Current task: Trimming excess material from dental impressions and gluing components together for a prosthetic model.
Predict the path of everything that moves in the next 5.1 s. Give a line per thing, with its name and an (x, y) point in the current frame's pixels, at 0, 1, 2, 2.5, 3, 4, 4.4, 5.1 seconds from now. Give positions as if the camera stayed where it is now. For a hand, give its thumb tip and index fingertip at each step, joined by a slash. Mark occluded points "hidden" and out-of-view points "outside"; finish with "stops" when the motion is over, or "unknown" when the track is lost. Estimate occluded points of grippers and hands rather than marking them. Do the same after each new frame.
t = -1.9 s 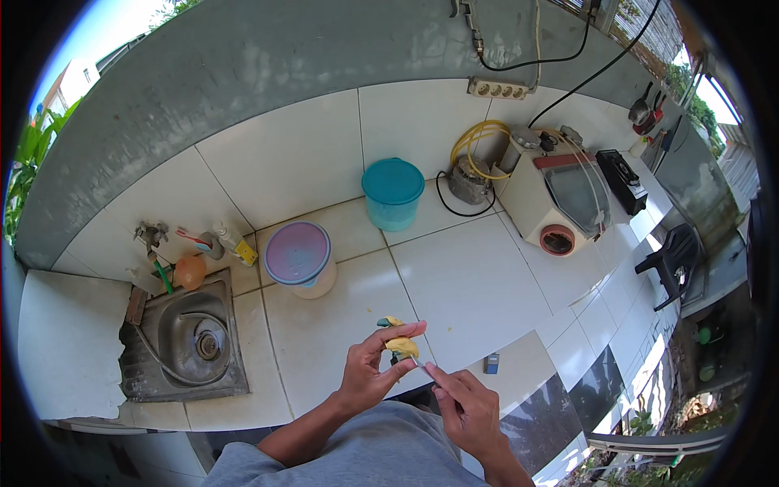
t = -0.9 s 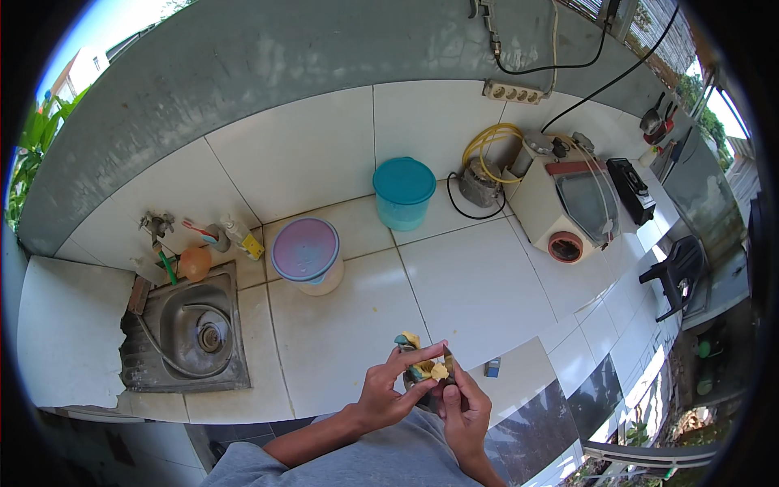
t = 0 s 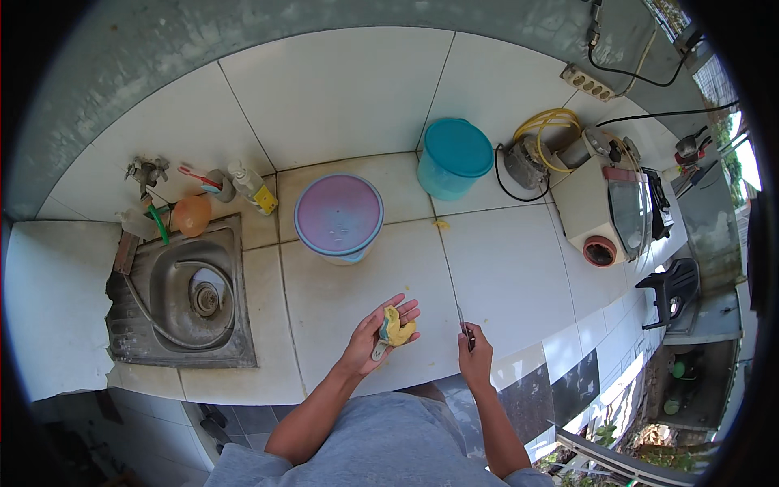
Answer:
dental impression tray with green mould: (391, 330) (411, 337) (407, 324) (408, 330) (414, 342) (422, 341) (421, 341) (431, 348)
wooden-handled knife: (466, 331) (441, 340) (425, 342) (434, 344) (464, 348) (459, 349) (438, 352) (447, 353)
large yellow plaster cast piece: (400, 330) (417, 333) (416, 318) (417, 324) (424, 337) (428, 337) (428, 337) (433, 341)
left hand: (380, 307)/(400, 296) (391, 308)/(407, 301) (385, 304)/(405, 292) (380, 302)/(412, 299) (397, 306)/(426, 312) (406, 311)/(430, 316) (406, 317)/(428, 321) (422, 315)/(446, 318)
right hand: (460, 336)/(464, 327) (429, 349)/(431, 325) (444, 361)/(431, 338) (459, 363)/(446, 341) (470, 355)/(446, 345) (469, 355)/(447, 343) (454, 366)/(440, 348) (448, 364)/(444, 339)

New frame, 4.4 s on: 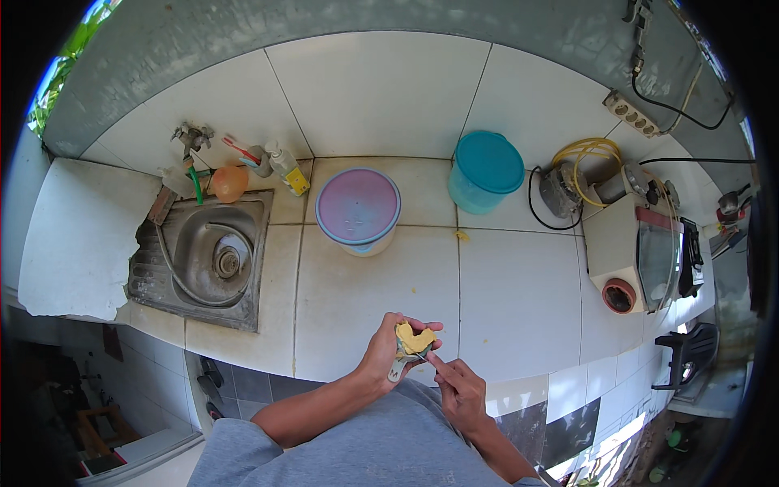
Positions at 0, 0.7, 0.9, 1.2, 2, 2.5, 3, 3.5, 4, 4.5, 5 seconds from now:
dental impression tray with green mould: (411, 343) (420, 353) (421, 355) (422, 357) (423, 353) (421, 338) (420, 338) (413, 332) (419, 335) (397, 324) (411, 325)
wooden-handled knife: (425, 358) (433, 362) (450, 362) (447, 364) (489, 334) (489, 349) (498, 348) (503, 338) (492, 311) (494, 310) (501, 315)
large yellow plaster cast piece: (419, 341) (426, 348) (431, 356) (431, 357) (477, 335) (476, 351) (484, 356) (490, 352) (478, 317) stops
left hand: (402, 316)/(423, 325) (418, 318)/(443, 328) (422, 323)/(450, 335) (425, 325)/(450, 334) (427, 324)/(447, 332) (412, 304)/(444, 312) (410, 303)/(445, 310) (400, 301)/(432, 304) (400, 301)/(438, 304) (377, 301)/(406, 304) (392, 305)/(419, 305)
right hand: (438, 377)/(426, 354) (432, 373)/(433, 347) (432, 369)/(433, 348) (430, 370)/(438, 348) (478, 339)/(464, 336) (497, 350)/(465, 347) (506, 355)/(469, 352) (513, 348)/(474, 347) (482, 311)/(477, 322) (487, 311)/(488, 311) (496, 317)/(497, 311)

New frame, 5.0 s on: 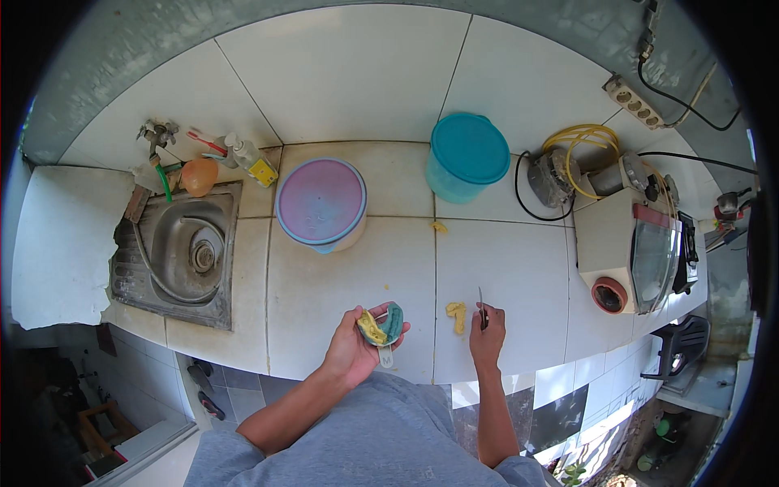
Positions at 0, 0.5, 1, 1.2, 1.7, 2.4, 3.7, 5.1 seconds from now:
dental impression tray with green mould: (381, 326) (383, 329) (373, 332) (359, 333) (389, 337) (273, 432) hidden hidden
wooden-handled knife: (482, 310) (482, 307) (483, 315) (483, 318) (490, 302) (456, 285) (132, 391) hidden
large yellow plaster cast piece: (456, 317) (456, 317) (456, 317) (456, 317) (456, 317) (437, 326) (132, 401) hidden
small yellow plaster fragment: (438, 226) (438, 226) (441, 223) (483, 274) hidden hidden hidden hidden
left hand: (360, 306)/(391, 305) (361, 307)/(395, 304) (347, 316)/(372, 314) (339, 322)/(358, 318) (361, 336)/(380, 325) (247, 436)/(263, 419) (259, 457)/(262, 459) (84, 382)/(86, 380)
right hand: (477, 313)/(479, 306) (484, 310)/(490, 299) (441, 229)/(441, 219) (482, 257)/(477, 263) (488, 302)/(484, 307) (441, 295)/(451, 297) (142, 398)/(147, 398) (88, 335)/(91, 330)

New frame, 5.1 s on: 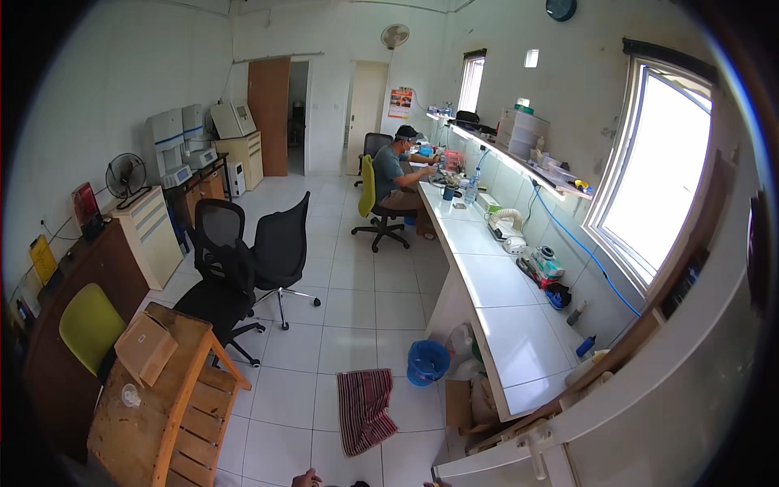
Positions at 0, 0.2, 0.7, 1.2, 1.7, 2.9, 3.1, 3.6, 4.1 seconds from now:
dental impression tray with green mould: hidden hidden hidden hidden hidden hidden (327, 136) (343, 134) (370, 132)
wooden-handled knife: hidden (373, 391) (340, 296) (353, 234) (338, 180) (333, 144) (340, 142) (357, 147) (385, 148)
large yellow plaster cast piece: hidden (379, 407) (333, 302) (335, 233) (320, 162) (325, 138) (334, 138) (352, 141) (380, 143)
left hand: (313, 469)/(320, 479) (315, 415)/(329, 427) (338, 305)/(337, 310) (336, 238)/(336, 243) (322, 165)/(322, 168) (323, 141)/(325, 144) (324, 140)/(329, 144) (341, 138)/(345, 141) (367, 135)/(371, 138)
right hand: (421, 484)/(428, 484) (366, 406)/(377, 405) (332, 300)/(338, 310) (345, 235)/(347, 243) (333, 183)/(333, 186) (328, 145)/(329, 147) (336, 144)/(337, 145) (354, 148)/(354, 149) (381, 149)/(381, 151)

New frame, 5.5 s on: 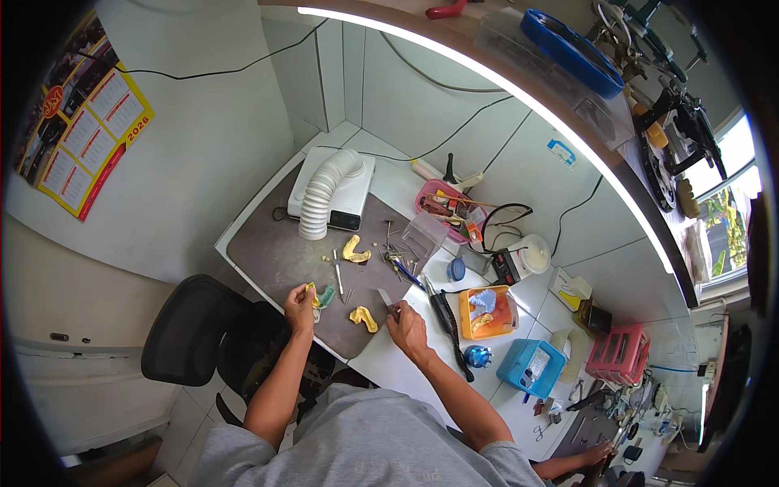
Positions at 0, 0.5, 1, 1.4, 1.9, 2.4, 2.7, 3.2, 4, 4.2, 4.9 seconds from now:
thin metal dental carver: hidden hidden hidden hidden hidden hidden hidden hidden (425, 426) (424, 447) hidden
left hand: (313, 285)/(308, 282) (307, 308)/(296, 295) (388, 356)/(394, 359) (431, 367)/(438, 361) (507, 389)/(510, 385) (543, 387)/(540, 381) (536, 396)/(536, 391) (603, 484)/(610, 477) outside outside (341, 412)/(352, 399)
right hand: (390, 315)/(397, 307) (393, 300)/(402, 285) (398, 286)/(400, 273) (410, 357)/(411, 353) (597, 412)/(602, 407) (646, 352)/(646, 352) (636, 342)/(634, 343) (663, 398)/(661, 395) (428, 419)/(427, 407) (424, 438)/(427, 425) (366, 446)/(361, 449)

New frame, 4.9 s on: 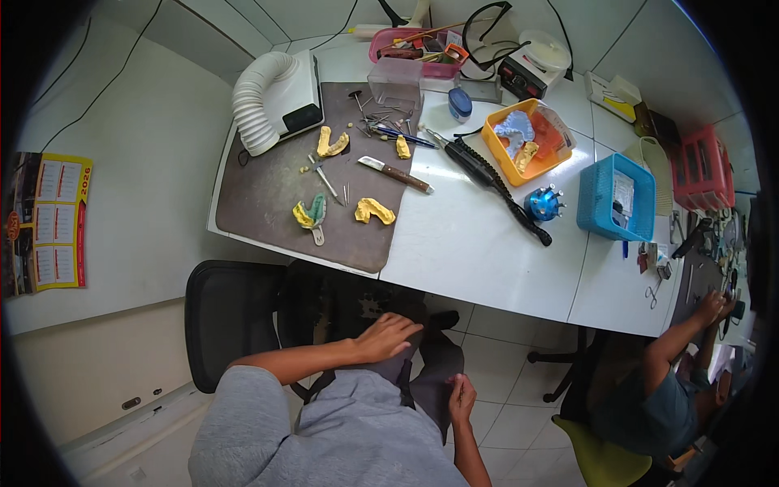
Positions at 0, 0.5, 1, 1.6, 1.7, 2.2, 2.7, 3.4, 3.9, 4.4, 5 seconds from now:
large yellow plaster cast piece: (374, 211) (374, 211) (374, 211) (374, 211) (374, 211) (387, 208) (340, 206) (357, 208) stops
thin metal dental carver: hidden hidden hidden (458, 357) (440, 341) (425, 201) (381, 227) (324, 261) (325, 258) (324, 260) (317, 261)
left hand: (410, 345)/(418, 323) (338, 287)/(342, 263) (360, 283)/(363, 256) (318, 327)/(331, 312) (313, 302)/(318, 284) (310, 233)/(316, 201) (310, 228)/(314, 210) (309, 233)/(313, 215) stops
right hand: (458, 376)/(454, 380) (455, 345)/(459, 343) (469, 345)/(473, 340) (466, 342)/(467, 333) (441, 318)/(447, 312) (398, 222)/(405, 200) (332, 251)/(340, 241) (322, 247)/(325, 248) (321, 246)/(326, 251) (322, 247)/(323, 250) (317, 248)/(317, 255)

